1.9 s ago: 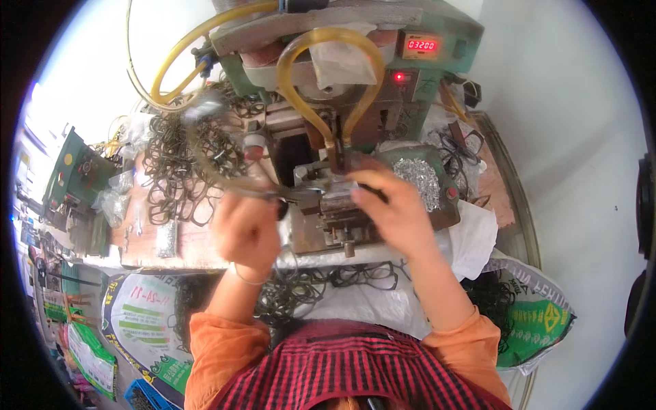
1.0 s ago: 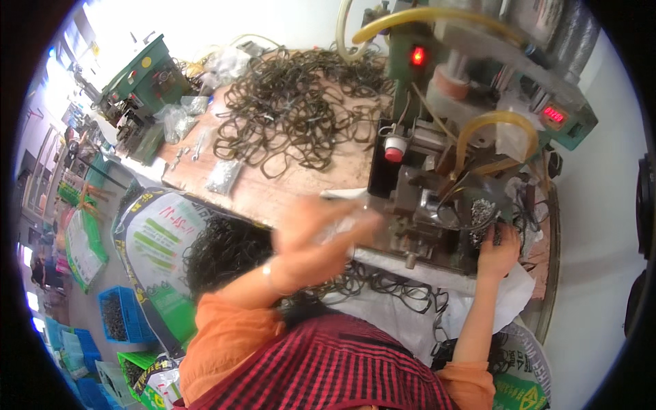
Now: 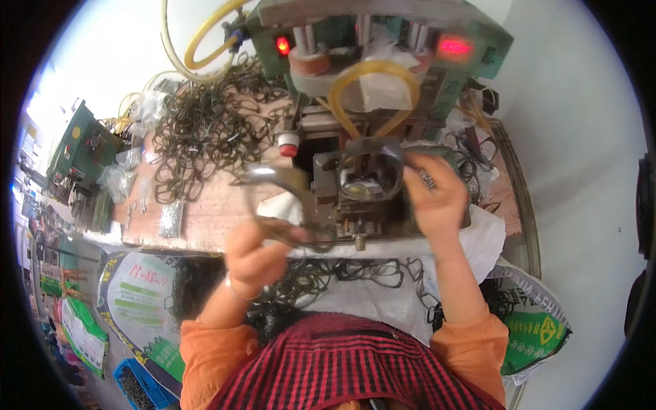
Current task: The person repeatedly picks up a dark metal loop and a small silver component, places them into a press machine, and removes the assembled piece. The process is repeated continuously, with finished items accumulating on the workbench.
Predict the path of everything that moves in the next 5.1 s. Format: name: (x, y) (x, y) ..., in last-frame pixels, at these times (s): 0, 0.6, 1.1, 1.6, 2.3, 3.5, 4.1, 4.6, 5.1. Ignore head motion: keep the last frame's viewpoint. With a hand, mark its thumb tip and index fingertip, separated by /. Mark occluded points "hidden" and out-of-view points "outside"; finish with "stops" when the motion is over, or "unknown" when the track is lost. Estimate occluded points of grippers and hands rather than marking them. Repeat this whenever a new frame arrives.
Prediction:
dark eyeglass frame: (287, 210) (155, 340) (357, 167) (403, 168) (403, 168) hidden hidden hidden hidden
dark eyeglass frame: hidden hidden hidden hidden hidden (307, 146) (403, 162) (408, 167) (408, 167)
left hand: (283, 234)/(287, 234) (161, 295)/(171, 288) (348, 190)/(365, 185) (291, 215)/(296, 201) (239, 131)/(222, 127) (317, 193)/(326, 191) (362, 200)/(380, 181) (169, 157)/(167, 157) (212, 164)/(209, 162)
right hand: (407, 170)/(409, 155) (379, 182)/(387, 150) (438, 180)/(445, 176) (452, 182)/(455, 176) (451, 195)/(454, 188) (419, 179)/(427, 164) (446, 176)/(451, 170) (441, 181)/(444, 175) (456, 216)/(457, 209)

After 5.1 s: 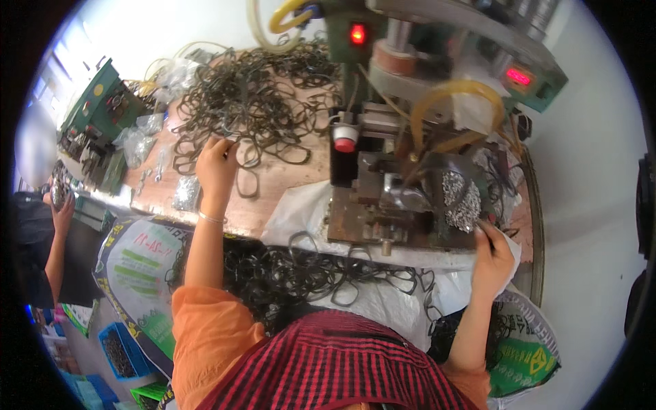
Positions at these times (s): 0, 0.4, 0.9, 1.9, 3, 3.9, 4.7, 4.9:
dark eyeglass frame: (447, 182) (411, 174) hidden hidden hidden hidden hidden hidden
dark eyeglass frame: (244, 169) (314, 190) (308, 214) (435, 177) (392, 169) hidden hidden hidden
dark eyeglass frame: hidden hidden hidden hidden (363, 148) (412, 177) (429, 179) (429, 179)
left hand: (236, 145)/(233, 143) (317, 213)/(319, 211) (292, 215)/(294, 223) (235, 160)/(233, 150) (343, 184)/(349, 186) (382, 197)/(408, 189) (239, 112)/(238, 113) (250, 125)/(245, 127)
right hand: (479, 233)/(481, 225) (417, 179)/(430, 162) (412, 202)/(424, 167) (470, 208)/(475, 201) (418, 176)/(427, 161) (462, 196)/(468, 190) (469, 199)/(473, 192) (474, 206)/(476, 199)

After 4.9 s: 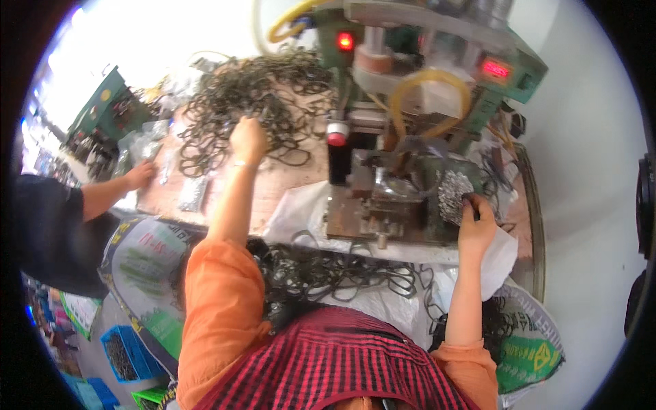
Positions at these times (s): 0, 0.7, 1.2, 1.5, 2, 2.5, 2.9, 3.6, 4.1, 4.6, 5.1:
dark eyeglass frame: hidden (336, 195) (309, 201) (348, 74) (421, 159) (423, 171) (423, 171) (423, 171) (411, 170) (416, 168) (409, 175)
dark eyeglass frame: hidden hidden hidden hidden hidden hidden hidden (290, 163) (282, 177) (298, 107) (293, 143)
bunch of dark eyeglass frames: (323, 275) (323, 275) (323, 275) (323, 275) (323, 275) (323, 275) (297, 271) (250, 275) hidden hidden hidden
left hand: (259, 129)/(254, 131) (330, 217)/(332, 226) (244, 199)/(239, 177) (327, 122)/(325, 109) (382, 190)/(398, 184) (390, 252)/(407, 240) (322, 301)/(324, 280) (283, 150)/(298, 150) (294, 195)/(299, 193) (297, 143)/(300, 148) (304, 161)/(314, 153)
right hand: (471, 205)/(473, 199) (411, 175)/(427, 157) (406, 172)/(419, 155) (410, 169)/(419, 149) (456, 202)/(464, 195) (474, 190)/(478, 186) (479, 194)/(482, 191) (429, 176)/(436, 162) (401, 170)/(409, 146) (414, 167)/(412, 150) (421, 189)/(409, 178)

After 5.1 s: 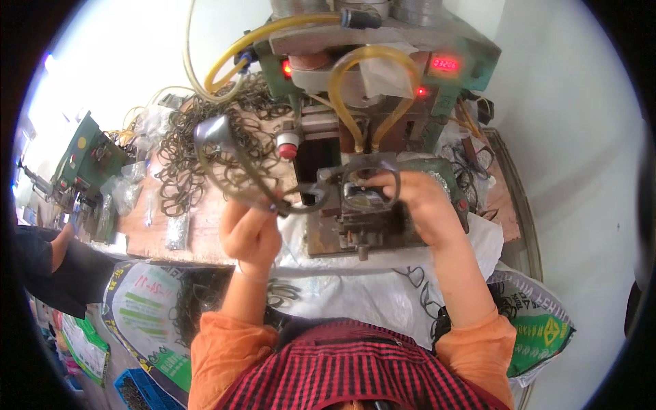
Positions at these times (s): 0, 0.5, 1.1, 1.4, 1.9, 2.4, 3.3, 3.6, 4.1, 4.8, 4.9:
dark eyeglass frame: (369, 186) (367, 292) hidden hidden hidden hidden hidden hidden hidden hidden hidden
dark eyeglass frame: (251, 176) (360, 170) (379, 177) (388, 180) (388, 180) (369, 181) (390, 208) (394, 233) (399, 274) hidden hidden
dark eyeglass frame: hidden hidden hidden hidden (253, 202) (253, 198) (253, 280) (279, 129) (366, 169) (375, 184) (375, 184)
left hand: (264, 192)/(271, 183) (340, 204)/(356, 195) (349, 210)/(363, 198) (241, 217)/(238, 212) (268, 189)/(257, 197) (257, 215)/(259, 213) (233, 212)/(231, 213) (274, 157)/(274, 141) (347, 202)/(365, 188) (260, 231)/(254, 222) (208, 175)/(209, 166)
right hand: (386, 196)/(373, 186) (447, 229)/(456, 216) (432, 192)/(439, 188) (442, 195)/(446, 195) (458, 213)/(460, 209) (377, 185)/(378, 181) (368, 183)/(363, 183) (371, 190)/(362, 181) (429, 196)/(434, 191) (439, 189)/(440, 184) (441, 188)/(445, 183)

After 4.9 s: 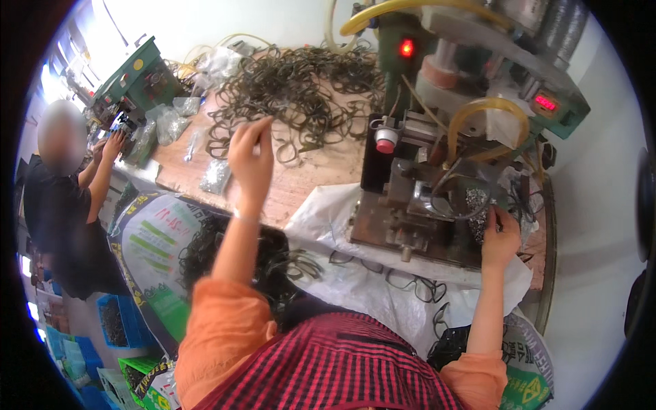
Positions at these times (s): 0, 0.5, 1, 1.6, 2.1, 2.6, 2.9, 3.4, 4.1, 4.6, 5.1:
dark eyeglass frame: (459, 193) (459, 193) (446, 185) hidden hidden hidden hidden hidden hidden hidden hidden
dark eyeglass frame: hidden (267, 174) (366, 163) (404, 149) (457, 187) (482, 197) (482, 197) (449, 187) (461, 193) hidden hidden
dark eyeglass frame: hidden hidden hidden hidden hidden hidden (317, 141) (298, 150) (292, 144) (310, 136) (427, 172)
left hand: (269, 128)/(272, 120) (273, 183)/(274, 176) (374, 208)/(379, 212) (393, 201)/(413, 197) (414, 214)/(434, 209) (349, 108)/(352, 104) (335, 122)/(335, 122) (292, 146)/(291, 148) (288, 142)/(287, 148) (291, 130)/(295, 135) (409, 199)/(434, 195)
right hand: (493, 214)/(497, 210) (502, 260)/(506, 254) (443, 187)/(459, 172) (475, 215)/(485, 207) (486, 214)/(492, 211) (498, 220)/(502, 211) (497, 230)/(501, 220) (456, 196)/(467, 179) (458, 221)/(468, 200) (480, 264)/(487, 255) (482, 219)/(488, 220)

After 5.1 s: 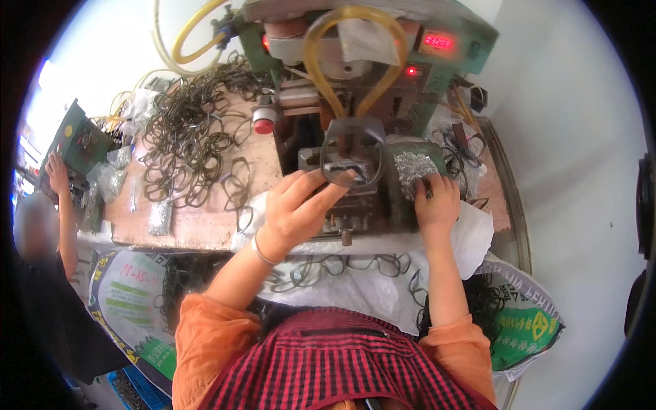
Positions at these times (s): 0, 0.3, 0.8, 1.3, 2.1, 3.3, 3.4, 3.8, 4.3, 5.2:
dark eyeglass frame: (352, 153) (357, 154) (400, 163) (400, 163) (350, 150) hidden hidden hidden hidden hidden
dark eyeglass frame: hidden hidden (256, 118) (234, 166) (271, 251) (377, 158) (377, 158) (377, 158) (360, 160) hidden
dark eyeglass frame: (240, 190) (240, 190) (240, 190) (240, 190) (240, 190) (240, 190) (240, 190) (250, 209) (247, 212) hidden
left hand: (325, 185)/(345, 174) (335, 185)/(344, 180) (257, 112)/(256, 107) (235, 174)/(234, 168) (237, 208)/(237, 217) (205, 182)/(203, 173) (196, 168)/(199, 158) (234, 196)/(239, 187) (238, 200)/(249, 192) (179, 129)/(187, 114)
right hand: (422, 182)/(428, 181) (432, 171)/(435, 169) (440, 186)/(444, 182) (464, 226)/(465, 217) (356, 159)/(367, 136) (438, 185)/(441, 177) (437, 182)/(441, 174) (446, 193)/(449, 187) (366, 168)/(374, 151) (359, 267)/(351, 251)

